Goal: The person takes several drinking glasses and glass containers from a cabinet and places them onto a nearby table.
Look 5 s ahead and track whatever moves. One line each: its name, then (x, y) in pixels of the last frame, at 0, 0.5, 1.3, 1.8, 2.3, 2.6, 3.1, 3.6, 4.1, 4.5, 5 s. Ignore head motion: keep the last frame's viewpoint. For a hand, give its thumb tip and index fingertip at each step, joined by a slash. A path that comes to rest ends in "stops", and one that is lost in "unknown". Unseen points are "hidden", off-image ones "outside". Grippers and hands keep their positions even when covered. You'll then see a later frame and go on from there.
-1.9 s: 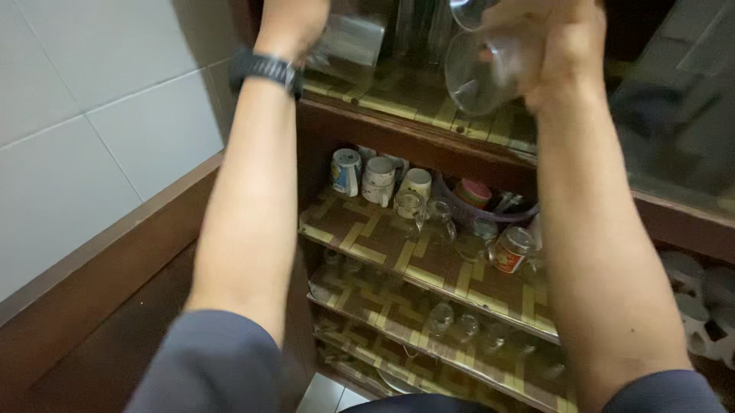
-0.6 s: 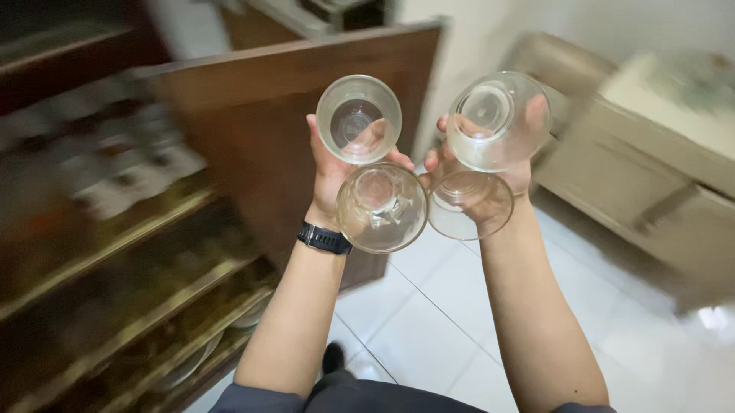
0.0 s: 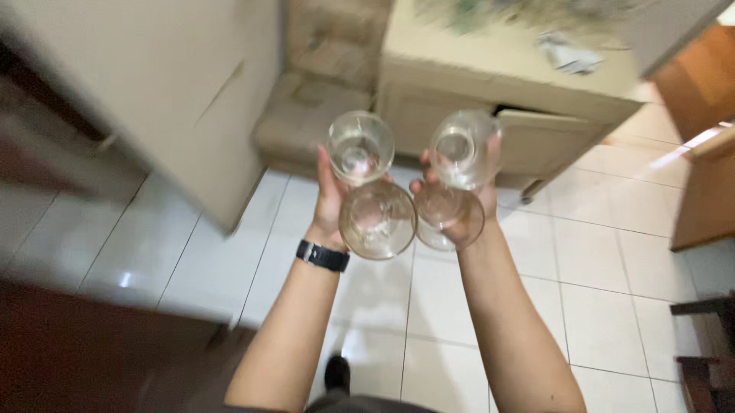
small clear glass tumbler: (359, 148) (491, 36) outside (500, 15) (494, 23) (493, 22) (491, 23) (497, 15) outside hidden hidden
wide clear faceted glass: (377, 219) (488, 89) (493, 8) hidden hidden hidden hidden hidden hidden hidden hidden
clear rounded glass tumbler: (464, 149) (580, 47) outside (531, 29) (532, 1) (517, 5) (512, 15) (514, 14) outside hidden hidden
plain clear glass tumbler: (448, 215) (556, 83) (573, 13) (536, 37) hidden hidden hidden hidden outside hidden hidden
left hand: (315, 148)/(380, 157) (460, 29)/(499, 50) outside (501, 30)/(487, 24) (490, 42)/(483, 29) (490, 42)/(483, 27) (489, 43)/(482, 28) (496, 34)/(490, 16) (473, 15)/(467, 10) (404, 45)/(399, 46) (374, 205)/(368, 215)
right hand: (503, 137)/(427, 159) (602, 57)/(546, 57) (608, 3)/(568, 11) (542, 28)/(522, 48) (524, 14)/(528, 20) (507, 30)/(513, 16) (503, 40)/(509, 26) (505, 40)/(507, 23) (477, 20)/(477, 1) (420, 40)/(408, 28) (375, 181)/(346, 183)

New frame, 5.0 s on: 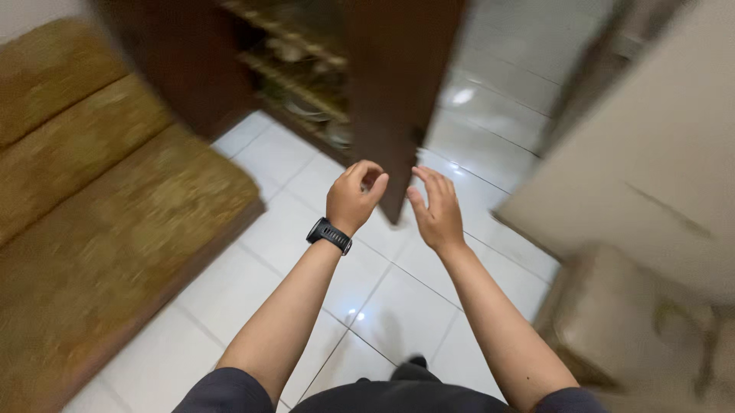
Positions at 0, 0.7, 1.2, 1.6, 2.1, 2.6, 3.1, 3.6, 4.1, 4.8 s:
left hand: (384, 176)/(379, 174) (223, 92)/(218, 85) outside outside outside outside outside outside outside outside
right hand: (410, 189)/(415, 170) (270, 86)/(268, 64) outside outside outside outside outside outside outside outside

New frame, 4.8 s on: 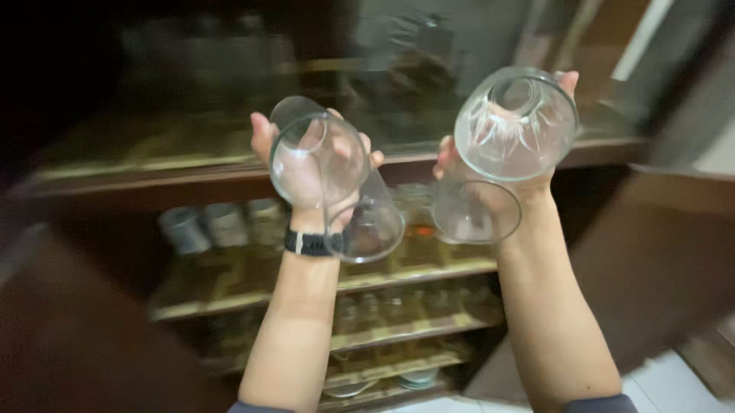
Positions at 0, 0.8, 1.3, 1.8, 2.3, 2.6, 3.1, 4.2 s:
tall clear flared glass: (316, 149) outside outside outside outside outside outside outside
tall clear drinking glass: (362, 218) outside outside outside outside outside hidden hidden
clear glass with petal pattern: (516, 122) outside outside hidden hidden hidden hidden outside
clear dark-rimmed drinking glass: (474, 206) outside outside hidden hidden hidden hidden hidden
left hand: (251, 122)/(331, 131) outside outside outside outside outside outside outside
right hand: (582, 83)/(478, 124) outside outside unknown

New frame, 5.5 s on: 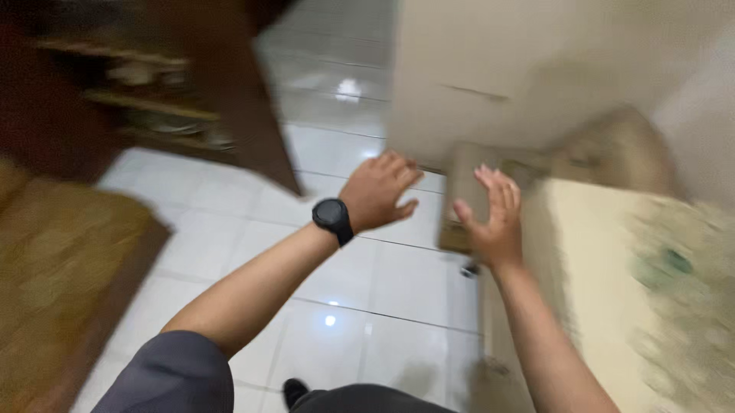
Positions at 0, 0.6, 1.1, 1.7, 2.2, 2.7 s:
left hand: (414, 203)/(419, 175) (127, 92)/(112, 81) (21, 11)/(6, 5) outside outside outside
right hand: (455, 203)/(476, 173) (207, 88)/(205, 51) outside outside outside outside

